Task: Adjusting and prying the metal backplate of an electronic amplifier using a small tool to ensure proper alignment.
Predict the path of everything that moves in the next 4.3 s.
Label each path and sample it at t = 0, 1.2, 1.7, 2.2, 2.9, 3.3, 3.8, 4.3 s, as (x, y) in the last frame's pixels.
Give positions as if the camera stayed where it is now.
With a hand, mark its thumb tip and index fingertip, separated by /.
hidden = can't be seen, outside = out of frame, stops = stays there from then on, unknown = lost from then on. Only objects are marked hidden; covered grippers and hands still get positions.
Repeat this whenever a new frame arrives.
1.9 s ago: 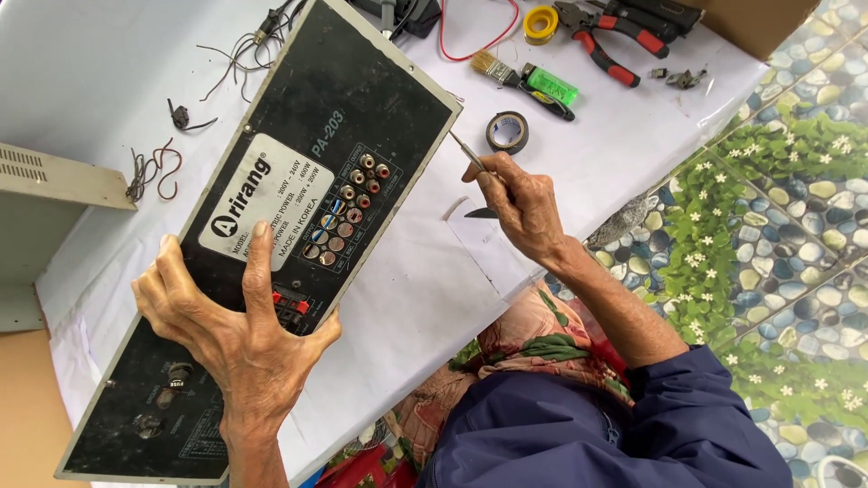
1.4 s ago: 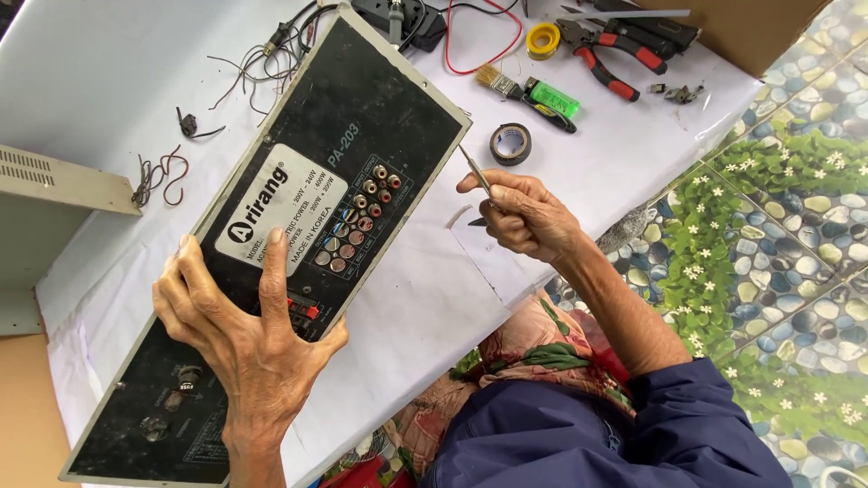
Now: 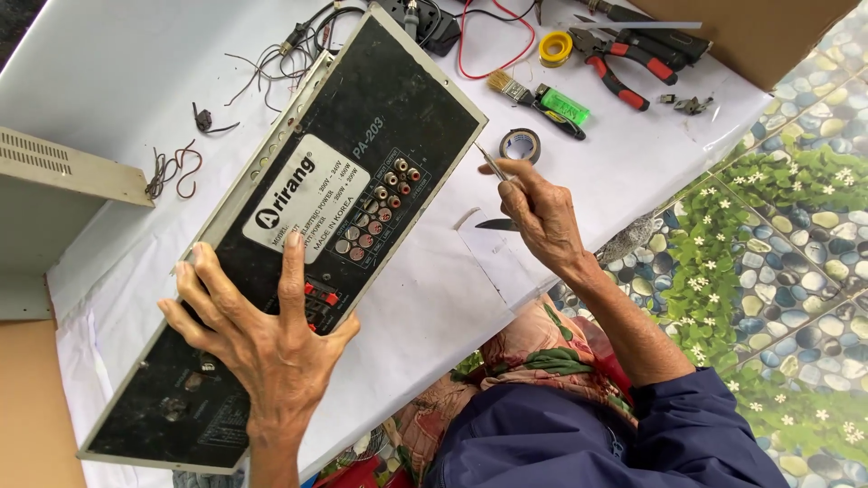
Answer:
black Arirang amplifier chassis: (287, 255) (255, 258) (259, 255) stops
slim metal screwdriver: (503, 178) (494, 187) (495, 188) (493, 186) (494, 184) (493, 186) (481, 193) (483, 195)
left hand: (376, 301)/(290, 235) (337, 297)/(262, 228) (336, 296)/(265, 230) (339, 296)/(264, 229) (340, 298)/(266, 230) stops
right hand: (506, 185)/(494, 169) (494, 194)/(471, 175) (493, 196)/(471, 178) (493, 193)/(470, 179) (496, 193)/(471, 181) (495, 193)/(470, 181) (490, 201)/(458, 197) (492, 204)/(460, 200)

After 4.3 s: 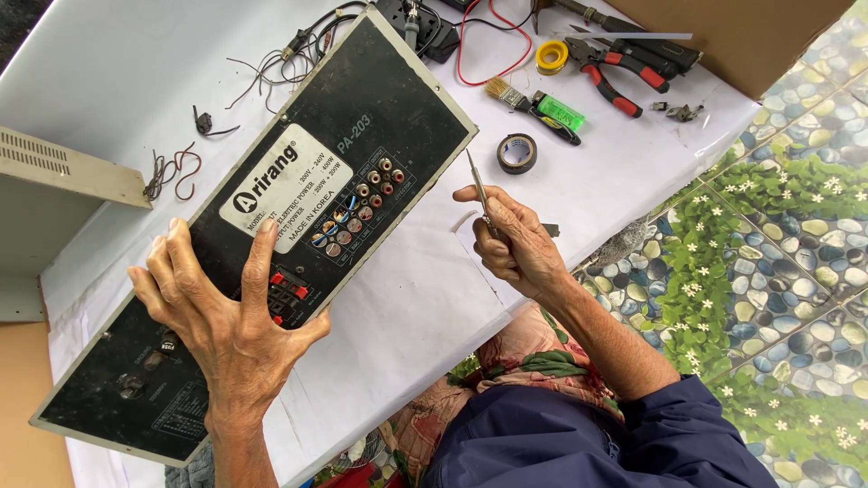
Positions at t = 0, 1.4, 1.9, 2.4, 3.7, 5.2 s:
right hand: (490, 202)/(458, 198) (486, 196)/(464, 186) (492, 195)/(461, 195) (482, 194)/(464, 180) (492, 199)/(462, 187) (488, 185)/(466, 179)

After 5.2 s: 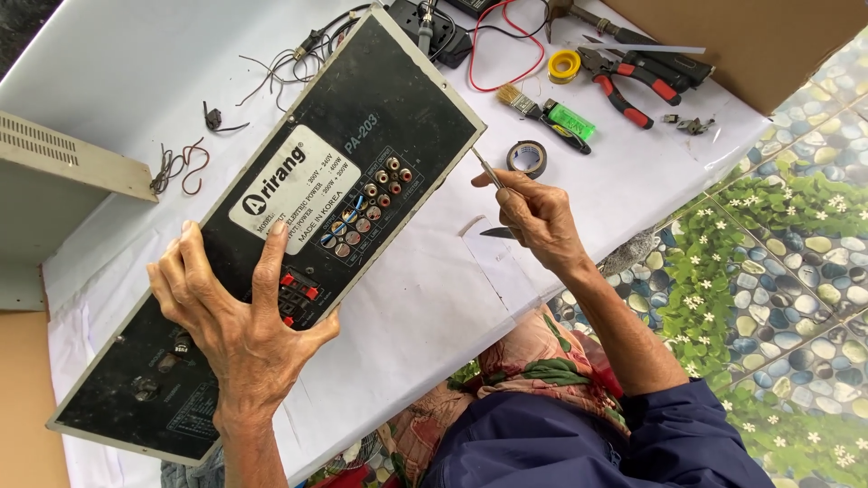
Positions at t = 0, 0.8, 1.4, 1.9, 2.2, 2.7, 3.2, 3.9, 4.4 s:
black Arirang amplifier chassis: (273, 249) (272, 245) (281, 247) (280, 278) (279, 271) (273, 263) (274, 269) (268, 259) (261, 254)
slim metal screwdriver: (498, 184) (497, 177) (497, 180) (542, 186) (509, 149) (516, 137) (530, 206) (518, 208) (513, 200)
left hand: (347, 293)/(277, 228) (349, 288)/(279, 226) (344, 309)/(290, 230) (353, 331)/(295, 256) (343, 307)/(280, 281) (319, 296)/(280, 279) (344, 298)/(282, 270) (339, 302)/(270, 264) (331, 288)/(262, 259)
right hand: (500, 191)/(478, 184) (500, 187)/(479, 186) (497, 191)/(477, 185) (522, 187)/(525, 155) (482, 162)/(482, 125) (505, 164)/(493, 146) (536, 227)/(516, 200) (527, 226)/(517, 200) (524, 219)/(513, 193)

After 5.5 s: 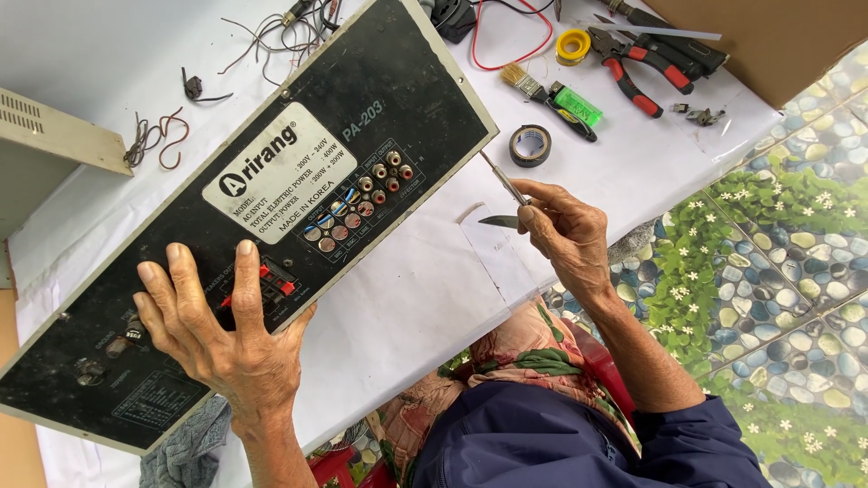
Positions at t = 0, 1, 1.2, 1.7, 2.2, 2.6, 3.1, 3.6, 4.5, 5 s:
slim metal screwdriver: (514, 191) (512, 190) (513, 189) (512, 188) (506, 183) (506, 187) (503, 180) (495, 183) (506, 174) (507, 178)
left hand: (321, 281)/(244, 248) (321, 281)/(243, 247) (319, 279)/(242, 246) (324, 291)/(243, 245) (320, 289)/(250, 251) (318, 296)/(249, 254) (321, 277)/(251, 253) (320, 287)/(255, 253) (326, 292)/(190, 232) (324, 306)/(213, 228)
right hand: (524, 212)/(514, 185) (523, 209)/(512, 182) (523, 208)/(512, 182) (523, 204)/(503, 193) (518, 198)/(490, 191) (518, 201)/(490, 208) (513, 200)/(490, 204) (515, 197)/(490, 203) (517, 187)/(492, 194) (514, 188)/(495, 201)

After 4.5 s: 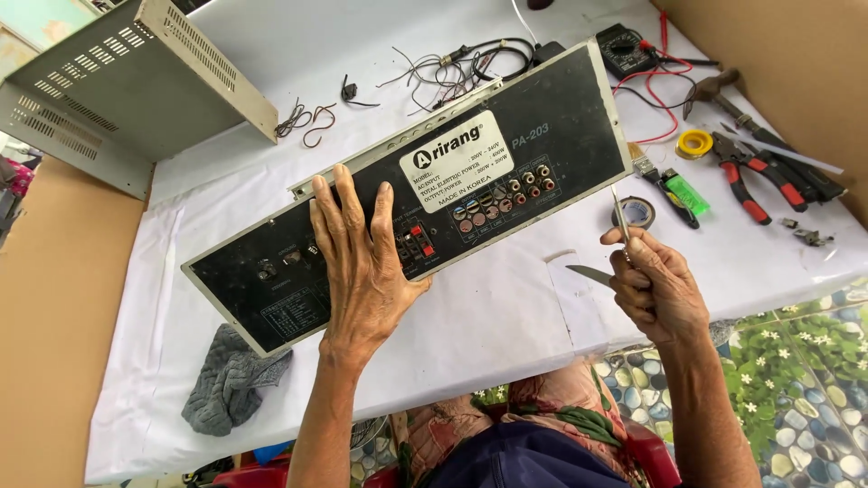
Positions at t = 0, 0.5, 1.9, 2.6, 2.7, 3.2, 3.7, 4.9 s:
black Arirang amplifier chassis: (407, 206) (407, 208) (400, 204) (391, 200) (392, 195) (388, 179) stops
slim metal screwdriver: (624, 228) (626, 230) (625, 232) (634, 227) (635, 225) (612, 226) (610, 220) (607, 219)
left hand: (437, 276)/(386, 187) (431, 287)/(399, 191) (403, 270)/(405, 195) (405, 261)/(398, 178) (402, 258)/(398, 174) (401, 253)/(392, 165) stops
right hand: (631, 241)/(605, 240) (630, 240)/(609, 246) (632, 241)/(603, 246) (641, 235)/(626, 232) (638, 235)/(625, 231) (615, 238)/(600, 227) (617, 231)/(599, 223) (616, 229)/(595, 224)

